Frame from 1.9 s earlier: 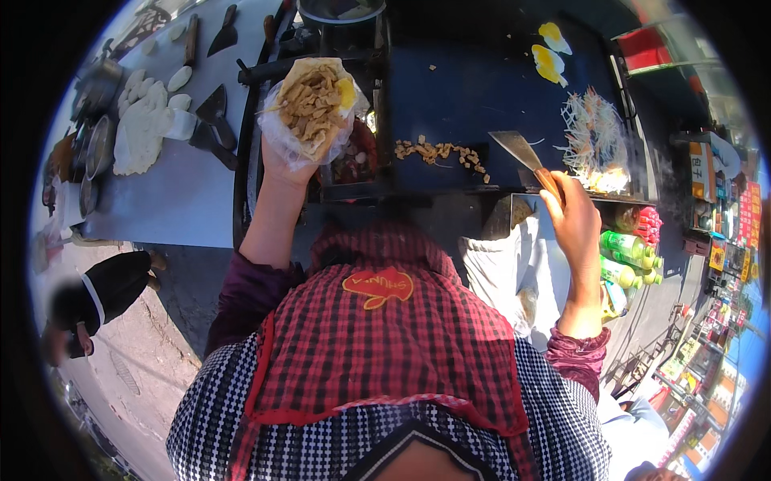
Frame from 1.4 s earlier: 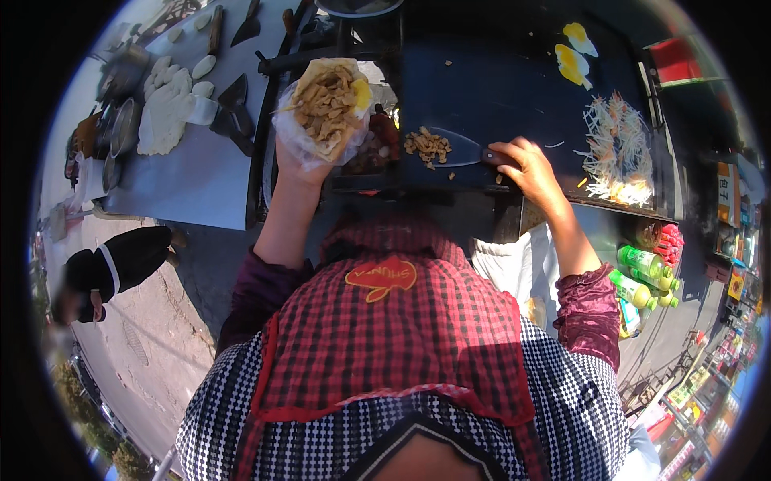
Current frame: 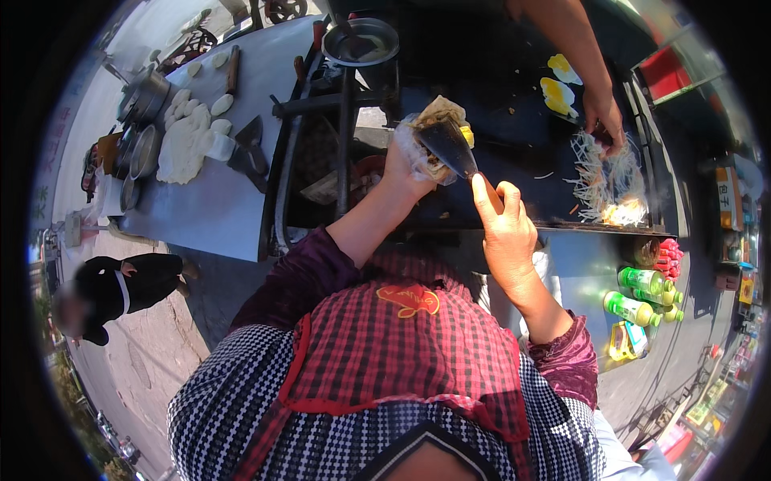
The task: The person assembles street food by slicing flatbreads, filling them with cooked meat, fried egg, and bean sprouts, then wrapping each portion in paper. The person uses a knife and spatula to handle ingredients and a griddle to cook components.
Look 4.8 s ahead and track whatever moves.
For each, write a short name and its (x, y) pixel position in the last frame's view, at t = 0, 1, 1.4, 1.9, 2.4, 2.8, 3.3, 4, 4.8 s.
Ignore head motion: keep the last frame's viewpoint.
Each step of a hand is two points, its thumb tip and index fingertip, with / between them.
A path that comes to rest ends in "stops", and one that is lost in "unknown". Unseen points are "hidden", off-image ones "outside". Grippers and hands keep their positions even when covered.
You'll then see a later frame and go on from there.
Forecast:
meat-filled flatbread in clear bag: (434, 138) (330, 143) (331, 145) (360, 156) (420, 129) (383, 126) (290, 181) (213, 215) (203, 216)
wooden-handled metal spatula: (460, 159) (548, 206) (446, 197) (457, 158) (441, 140) (465, 185) (433, 210) (433, 210) hidden
left hand: (416, 114)/(447, 110) (303, 131)/(346, 118) (303, 134)/(347, 122) (331, 141)/(367, 131) (397, 109)/(426, 101) (350, 110)/(389, 95) (265, 162)/(292, 149) (204, 199)/(220, 184) (173, 217)/(186, 199)
right hand: (497, 210)/(480, 177) (576, 221)/(571, 198) (482, 206)/(472, 184) (494, 183)/(490, 159) (489, 197)/(464, 161) (478, 225)/(481, 198) (359, 131)/(352, 142) (242, 211)/(240, 185) (257, 220)/(264, 207)

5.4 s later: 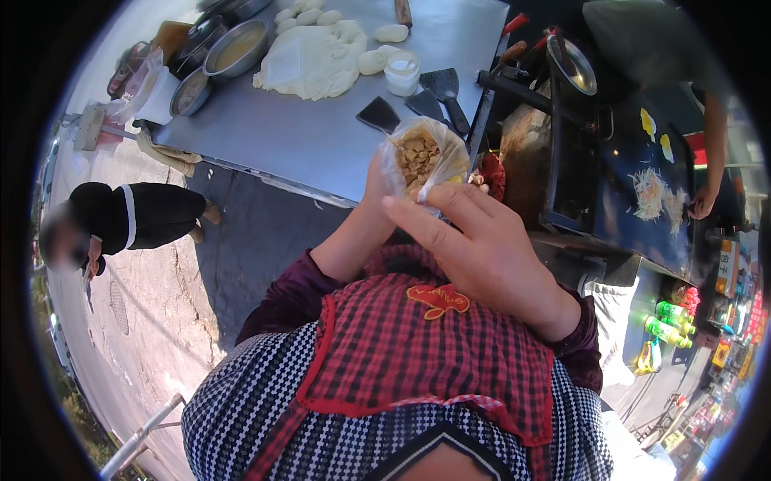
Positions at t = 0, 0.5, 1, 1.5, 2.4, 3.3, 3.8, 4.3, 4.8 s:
meat-filled flatbread in clear bag: (422, 159) (494, 210) (550, 193) (561, 184) (595, 237) (654, 346) (623, 354) (623, 347) (617, 355)
left hand: (393, 132)/(431, 128) (476, 155)/(494, 162) (544, 127)/(540, 108) (650, 155)/(655, 118) (560, 275)/(603, 203) (635, 340)/(665, 329) (638, 354)/(654, 355) (611, 354)/(613, 354) (624, 349)/(625, 351)
right hand: (454, 218)/(427, 183) (466, 234)/(518, 194) (516, 214)/(593, 183) (540, 212)/(607, 169) (561, 275)/(630, 212) (683, 366)/(676, 362) (648, 356)/(643, 350) (641, 352)/(638, 341) (624, 359)/(619, 361)

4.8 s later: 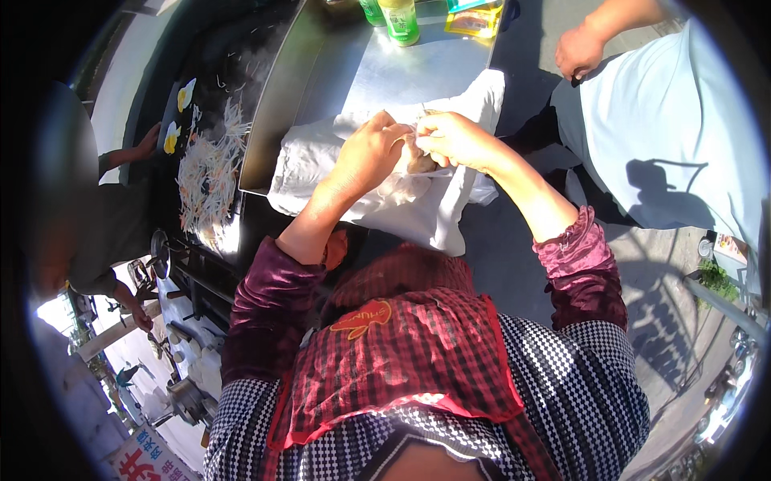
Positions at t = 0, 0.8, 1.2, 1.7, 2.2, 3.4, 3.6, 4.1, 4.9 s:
meat-filled flatbread in clear bag: (417, 152) (439, 127) (439, 127) (439, 127) (439, 127) hidden hidden hidden (423, 112)
translucent white carrier bag: hidden (471, 189) (484, 241) (488, 241) (473, 295) (334, 341) (353, 293) (339, 293) (307, 217)
left hand: (400, 143)/(408, 136) (394, 177)/(405, 162) (487, 241)/(472, 236) (460, 232)/(468, 241) (465, 316)/(458, 306) (322, 311)/(339, 319) (314, 269)/(316, 278) (290, 279)/(286, 273) (248, 203)/(248, 202)
right hand: (417, 144)/(423, 154) (485, 185)/(488, 175) (489, 230)/(485, 221) (494, 231)/(489, 227) (491, 267)/(481, 250) (340, 314)/(343, 310) (388, 302)/(381, 299) (368, 266)/(378, 261) (436, 129)/(411, 109)

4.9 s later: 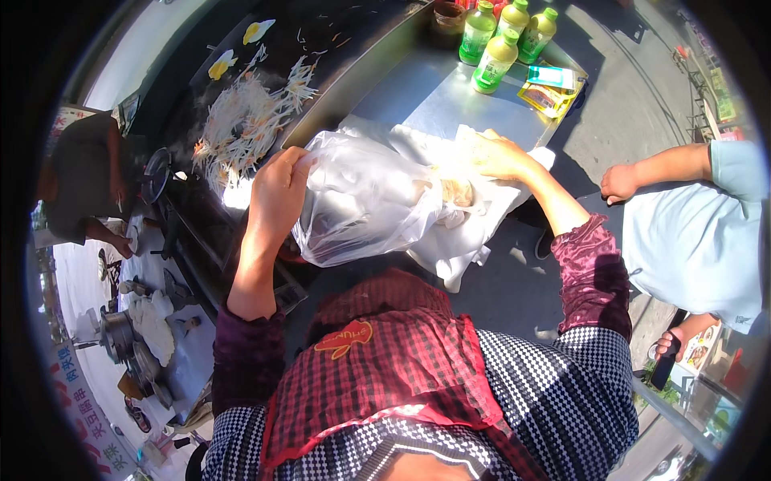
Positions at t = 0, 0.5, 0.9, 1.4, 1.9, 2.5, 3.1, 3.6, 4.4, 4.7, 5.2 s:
meat-filled flatbread in clear bag: (476, 154) (402, 230) (379, 191) (304, 256) (295, 250) hidden hidden hidden hidden hidden hidden
wrapped flatbread in knotted bag: (449, 200) (449, 200) (449, 200) (445, 195) (424, 181) (320, 263) hidden hidden hidden hidden hidden
translucent white carrier bag: (361, 198) (345, 201) (346, 222) (304, 252) (294, 247) (281, 267) (283, 279) (331, 356) (566, 341) (587, 327) hidden
left hand: (313, 159)/(309, 158) (337, 175)/(330, 173) (303, 153)/(336, 160) (232, 233)/(251, 205) (240, 241)/(254, 223) (260, 263)/(275, 233) (213, 301)/(226, 269) (318, 329)/(318, 282) (464, 358)/(482, 342) (348, 327)/(359, 305) (199, 323)/(197, 312)
right hand: (480, 173)/(465, 147) (424, 196)/(397, 180) (365, 202)/(375, 164) (456, 182)/(468, 173) (424, 165)/(432, 157) (320, 242)/(303, 233) (349, 264)/(351, 238) (364, 354)/(372, 314) (637, 337)/(630, 335) (640, 333)/(640, 327) (243, 270)/(237, 257)

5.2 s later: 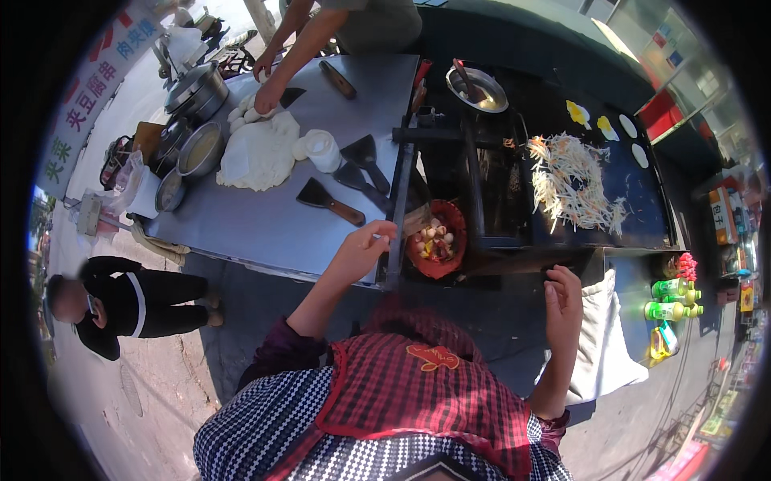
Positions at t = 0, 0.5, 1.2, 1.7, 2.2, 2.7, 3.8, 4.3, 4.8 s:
steel oil bowl: (477, 89) (477, 89) (469, 90) (533, 141) (565, 183) (564, 187) (484, 92) (476, 93) (447, 90)
wooden oil brush: (466, 81) (466, 81) (458, 83) (526, 133) (590, 191) (589, 157) (582, 179) (477, 112) (443, 105)
left hand: (387, 238)/(394, 227) (401, 189)/(407, 185) (435, 99)/(433, 103) (487, 125)/(484, 134) (528, 167)/(523, 176) (533, 174)/(528, 182) (452, 92)/(451, 98) (458, 105)/(456, 110) (425, 106)/(425, 108)
right hand: (552, 291)/(555, 277) (544, 254)/(545, 239) (605, 249)/(603, 238) (556, 122)/(551, 122) (629, 190)/(623, 186) (619, 170)/(612, 165) (601, 184)/(603, 169) (495, 119)/(494, 104) (619, 228)/(622, 220)

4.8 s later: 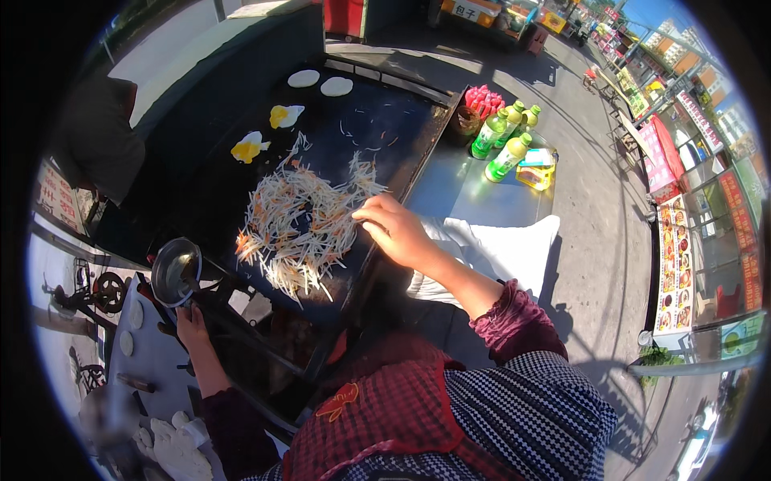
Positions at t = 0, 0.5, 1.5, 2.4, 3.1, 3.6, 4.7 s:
green-labelled sauce bottle: (507, 158) (516, 151) (233, 221) (221, 228) (209, 288) (344, 190) (506, 184)
left hand: (182, 302)/(185, 300) (185, 319)/(188, 315) (217, 215)/(215, 213) (224, 214)/(195, 224) (220, 268)/(184, 271) (292, 199)/(317, 189) (201, 424)/(194, 443)
right hand: (372, 224)/(365, 214) (526, 136)/(532, 128) (387, 196)/(383, 173) (401, 234)/(390, 229) (358, 255)/(347, 252) (364, 186)/(369, 165) (359, 197)/(348, 188)

